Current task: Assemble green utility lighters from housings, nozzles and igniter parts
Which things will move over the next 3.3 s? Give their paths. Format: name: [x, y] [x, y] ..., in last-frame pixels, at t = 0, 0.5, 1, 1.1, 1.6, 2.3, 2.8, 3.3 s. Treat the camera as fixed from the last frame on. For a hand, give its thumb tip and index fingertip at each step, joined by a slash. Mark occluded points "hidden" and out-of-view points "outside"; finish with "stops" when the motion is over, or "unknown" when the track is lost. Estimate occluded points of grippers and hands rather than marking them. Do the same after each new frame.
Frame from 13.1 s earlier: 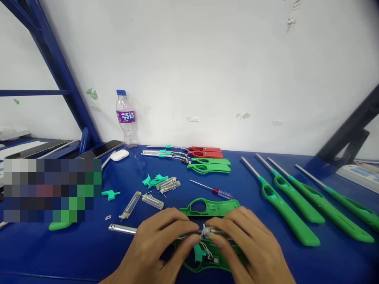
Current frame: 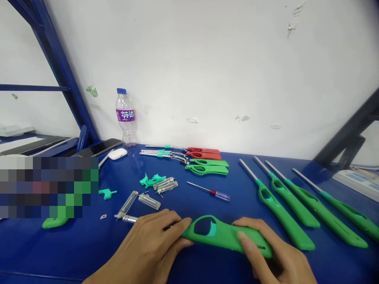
green lighter body with metal nozzle: [208, 233] [204, 232] [198, 241] [195, 236] [198, 235] [197, 234] [196, 239] [195, 241]
left hand: [190, 236]/[195, 227] [186, 236]/[195, 220] [184, 237]/[197, 218] [165, 215]/[183, 204] [138, 199]/[162, 198] [153, 209]/[172, 212] [163, 205]/[167, 217] [161, 206]/[167, 217]

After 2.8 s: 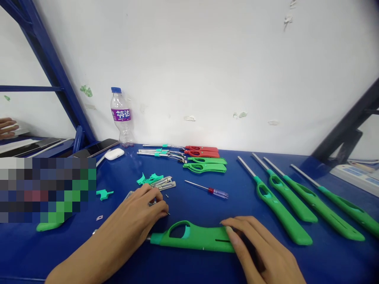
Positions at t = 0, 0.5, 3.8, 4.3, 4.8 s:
green lighter body with metal nozzle: [192, 238] [191, 240] [191, 240] [191, 240] [177, 237]
tiny screw: [169, 214] [168, 213] [179, 218] [211, 235] hidden
left hand: [160, 205]/[165, 216] [159, 206]/[165, 216] [182, 212]/[182, 225] [199, 233]/[211, 244] [218, 235]/[235, 241]
right hand: [231, 233]/[223, 224] [230, 211]/[215, 202] unknown

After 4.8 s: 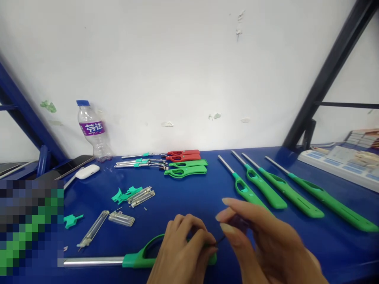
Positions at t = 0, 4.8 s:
left hand: [198, 241]/[214, 244] [162, 265]/[184, 247]

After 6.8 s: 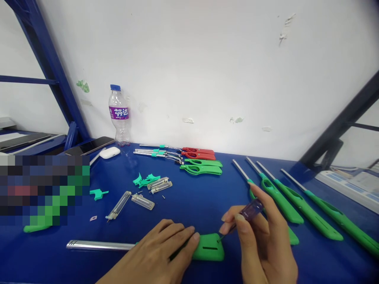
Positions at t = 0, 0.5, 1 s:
small screwdriver with purple and red handle: [240, 219] [242, 219] [242, 230]
tiny screw: [219, 240] [220, 240] [222, 248]
left hand: [183, 253]/[201, 240] [193, 258]/[209, 237] [190, 252]/[205, 247]
right hand: [242, 212]/[244, 187] [242, 211]/[241, 189] [249, 224]/[244, 207]

